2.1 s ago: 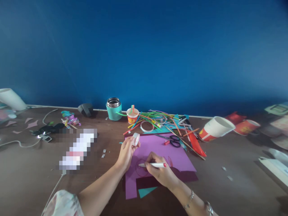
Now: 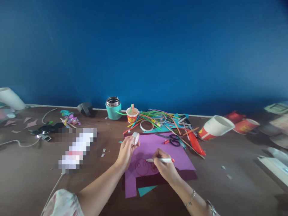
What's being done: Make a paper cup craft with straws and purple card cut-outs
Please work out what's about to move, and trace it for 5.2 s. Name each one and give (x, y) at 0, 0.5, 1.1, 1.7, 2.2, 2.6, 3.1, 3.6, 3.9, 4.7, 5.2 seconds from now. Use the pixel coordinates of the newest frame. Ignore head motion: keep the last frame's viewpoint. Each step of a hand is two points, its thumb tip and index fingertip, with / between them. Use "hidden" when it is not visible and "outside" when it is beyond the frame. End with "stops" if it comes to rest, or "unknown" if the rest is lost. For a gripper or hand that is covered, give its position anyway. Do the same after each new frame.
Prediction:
white marker with red end: (161, 160) (160, 160) (157, 164) (153, 164) (154, 163) (153, 162) (154, 163) (161, 161) (160, 163) (160, 161) (166, 157)
right hand: (154, 159)/(157, 163) (153, 158)/(155, 163) (149, 160)/(152, 165) (145, 162)/(147, 166) (147, 161)/(149, 165) (146, 160)/(148, 164) (147, 160)/(148, 164) (151, 156)/(156, 161) (150, 158)/(156, 162) (150, 156)/(156, 161) (155, 151)/(160, 157)

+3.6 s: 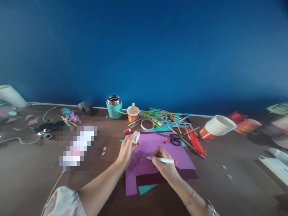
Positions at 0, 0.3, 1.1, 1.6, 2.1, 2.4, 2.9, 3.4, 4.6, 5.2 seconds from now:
white marker with red end: (162, 160) (161, 162) (161, 160) (167, 156) (160, 161) (160, 161) (160, 161) (160, 162) (155, 163) (154, 163)
right hand: (151, 155)/(156, 160) (151, 157)/(156, 161) (151, 155)/(157, 160) (155, 150)/(161, 156) (150, 157)/(156, 162) (150, 157)/(156, 163) (150, 157)/(156, 163) (151, 157)/(156, 163) (145, 159)/(151, 164) (143, 160)/(150, 164)

